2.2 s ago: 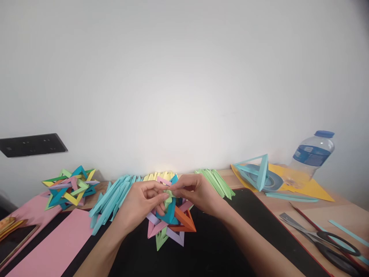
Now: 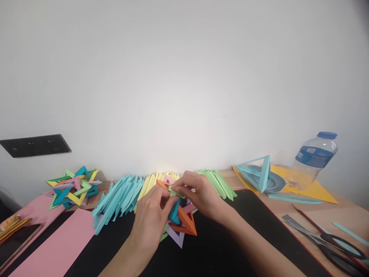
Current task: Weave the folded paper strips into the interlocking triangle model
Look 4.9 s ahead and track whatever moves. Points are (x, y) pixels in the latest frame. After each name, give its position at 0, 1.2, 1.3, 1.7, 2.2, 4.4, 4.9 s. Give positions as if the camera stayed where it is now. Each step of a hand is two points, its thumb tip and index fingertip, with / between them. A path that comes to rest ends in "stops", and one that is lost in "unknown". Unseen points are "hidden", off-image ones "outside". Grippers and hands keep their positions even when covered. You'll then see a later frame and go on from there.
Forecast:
left hand: (174, 195)/(170, 204) (171, 192)/(170, 200) (169, 191)/(170, 199) (167, 190)/(171, 198) (168, 194)/(170, 198) (165, 196)/(171, 197) (166, 200)/(173, 201)
right hand: (177, 187)/(172, 193) (175, 186)/(171, 189) (175, 185)/(171, 188) (175, 185)/(171, 188) (175, 187)/(172, 191) (177, 199)/(172, 198) (179, 198)/(167, 199)

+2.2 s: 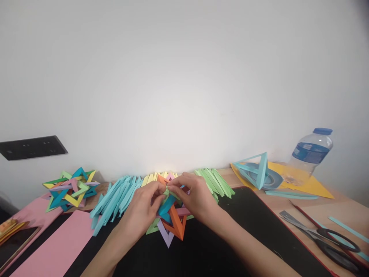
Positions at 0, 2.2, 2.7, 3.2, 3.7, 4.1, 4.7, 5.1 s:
interlocking paper triangle model with orange, teal, pink, purple and green struts: (169, 211) (164, 215) stops
left hand: (165, 194)/(167, 198) (162, 197)/(168, 197) (163, 200)/(170, 201) (163, 200)/(172, 199) (168, 200)/(169, 207) (166, 195)/(165, 202) (165, 193)/(165, 201) (165, 193)/(165, 205)
right hand: (172, 187)/(169, 191) (174, 199)/(170, 199) (176, 198)/(165, 199) (178, 198)/(167, 201) (178, 201)/(175, 198) (173, 197)/(169, 194) (171, 196)/(166, 196) (171, 194)/(167, 194)

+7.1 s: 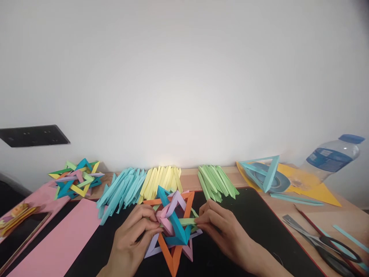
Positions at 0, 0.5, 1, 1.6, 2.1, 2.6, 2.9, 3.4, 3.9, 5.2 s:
interlocking paper triangle model with orange, teal, pink, purple and green struts: (172, 228) (171, 227) (169, 222) (171, 217) (171, 217) (171, 208) (169, 209) (169, 212) (177, 220) (186, 257)
left hand: (159, 225)/(160, 237) (157, 226)/(160, 237) (155, 232)/(160, 241) (137, 203)/(139, 188) (153, 200)/(155, 199) (152, 201)/(157, 202) (149, 204)/(155, 204) (146, 218)/(154, 213) (146, 248)/(159, 245) (156, 247)/(166, 248)
right hand: (202, 222)/(198, 230) (197, 228)/(189, 223) (199, 230)/(187, 226) (198, 236)/(191, 232) (191, 214)/(183, 206) (191, 206)/(182, 203) (193, 209)/(184, 204) (200, 221)/(193, 213) (213, 237)/(205, 233) (213, 251)/(203, 244)

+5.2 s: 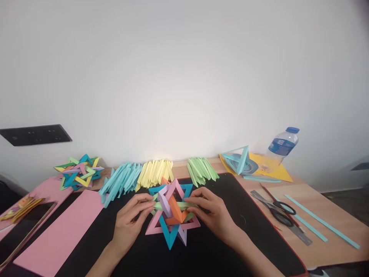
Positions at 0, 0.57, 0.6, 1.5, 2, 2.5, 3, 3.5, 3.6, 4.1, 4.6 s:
interlocking paper triangle model with orange, teal, pink, purple and green struts: (172, 211) (169, 216) (168, 216) (170, 217) (167, 215) (164, 198) (166, 198) (162, 199) (164, 197) (171, 198) (171, 203)
left hand: (151, 208)/(158, 206) (154, 214)/(160, 215) (155, 214)/(160, 215) (148, 216)/(154, 219) (145, 214)/(148, 214) (145, 216)/(148, 217) (148, 216)/(147, 212) (146, 213)/(142, 203) (146, 212)/(145, 204) (150, 212)/(154, 206) (159, 213)/(159, 207)
right hand: (190, 206)/(184, 202) (186, 212)/(178, 212) (186, 212)/(178, 212) (194, 216)/(187, 215) (193, 215)/(185, 205) (195, 208)/(186, 202) (188, 208)/(183, 203) (180, 210)/(175, 201) (182, 208)/(177, 202) (191, 205)/(191, 194) (189, 206)/(184, 202)

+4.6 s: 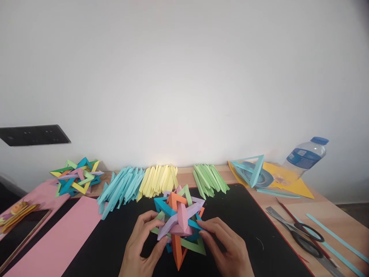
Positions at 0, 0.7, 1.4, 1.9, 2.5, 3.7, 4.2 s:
interlocking paper triangle model with orange, teal, pink, purple and green struts: (180, 224) (175, 222) (180, 224) (178, 225) (176, 224) (177, 234) (177, 193)
left hand: (165, 236)/(165, 228) (152, 226)/(149, 208) (157, 231)/(152, 208) (144, 238)/(150, 189) (152, 218)/(152, 197) unknown
right hand: (202, 231)/(196, 225) (202, 230)/(198, 228) (207, 228)/(207, 204) (206, 234)/(202, 193) (207, 256)/(204, 199) (209, 265)/(210, 201) (199, 204)/(197, 172)

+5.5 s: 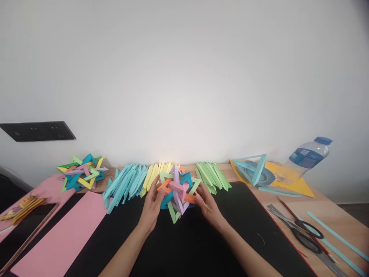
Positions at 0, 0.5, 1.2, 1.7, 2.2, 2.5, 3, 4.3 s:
interlocking paper triangle model with orange, teal, pink, purple and green struts: (178, 192) (182, 191) (184, 190) (185, 191) (184, 189) (185, 189) (184, 188) (180, 195)
left hand: (161, 186)/(159, 175) (168, 190)/(164, 176) (168, 194)/(166, 176) (173, 200)/(167, 176) (173, 196)/(165, 175) (175, 201)/(161, 173) (178, 205)/(159, 174) (164, 194)/(157, 175)
right hand: (197, 194)/(193, 176) (203, 188)/(193, 178) (201, 192)/(193, 179) (203, 188)/(194, 178) (200, 190)/(197, 175) (197, 194)/(197, 174) (198, 200)/(194, 183) (185, 228)/(204, 188)

